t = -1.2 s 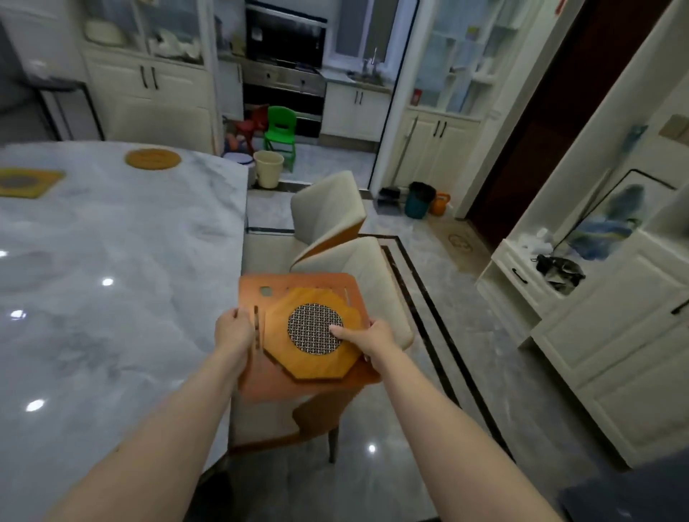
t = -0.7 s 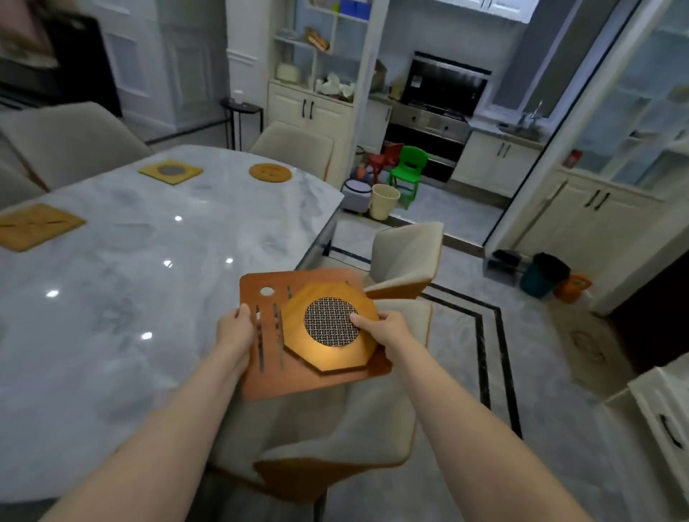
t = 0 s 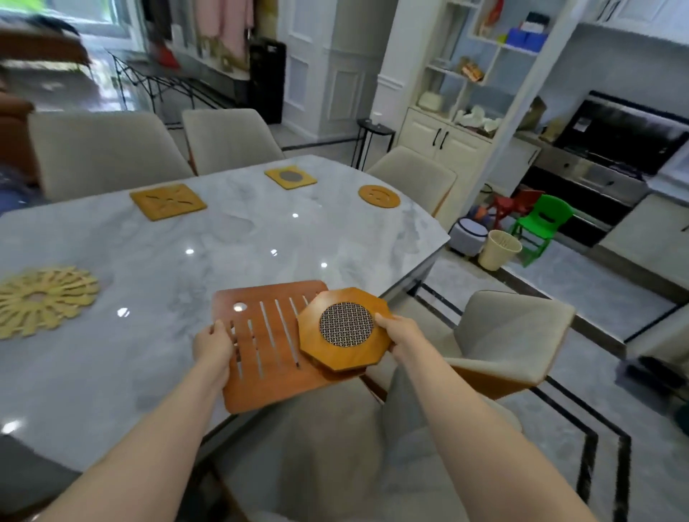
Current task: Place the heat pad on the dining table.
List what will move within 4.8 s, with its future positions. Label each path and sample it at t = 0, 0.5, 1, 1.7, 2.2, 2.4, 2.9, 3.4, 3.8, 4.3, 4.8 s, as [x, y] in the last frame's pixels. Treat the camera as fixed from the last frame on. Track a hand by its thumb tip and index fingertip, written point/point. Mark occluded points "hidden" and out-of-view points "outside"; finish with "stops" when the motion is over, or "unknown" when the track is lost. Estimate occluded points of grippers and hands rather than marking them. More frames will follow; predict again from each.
octagonal wooden heat pad with mesh center: [346, 326] [289, 306] [271, 314] [253, 324] [254, 328] [255, 331] [253, 334] [250, 331] stops
square reddish-brown slotted heat pad: [282, 339] [204, 353] [150, 393] [166, 374] [186, 335] [196, 324] [190, 325] [280, 291] [368, 278] [409, 262] [396, 248]
left hand: [216, 321]/[233, 327] [123, 382]/[149, 378] [52, 449]/[76, 440] [76, 424]/[103, 414] [121, 380]/[134, 369] [129, 365]/[149, 353] [119, 364]/[143, 355] [219, 310]/[232, 306] [327, 289]/[329, 289] [387, 262]/[385, 261] [405, 269]/[391, 265]
right hand: [372, 317]/[377, 318] [317, 295]/[314, 300] [298, 300]/[296, 301] [254, 341]/[261, 308] [248, 343]/[252, 308] [248, 343]/[250, 307] [251, 340]/[250, 310] [348, 271]/[333, 279] [415, 265]/[407, 270] [446, 257]/[438, 259] [425, 248]/[419, 251]

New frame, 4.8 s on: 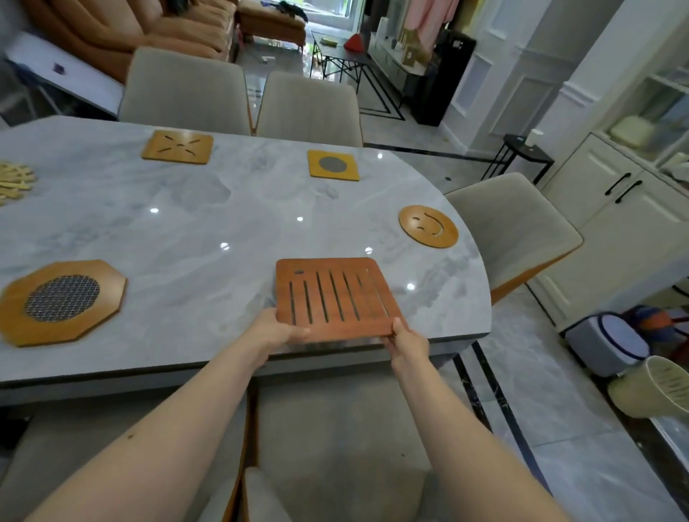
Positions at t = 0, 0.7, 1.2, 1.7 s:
left hand: [308, 336]/[304, 318] [309, 334]/[280, 305] stops
right hand: [392, 321]/[388, 321] [374, 312]/[386, 318] [378, 315]/[391, 320] [380, 315]/[392, 318]

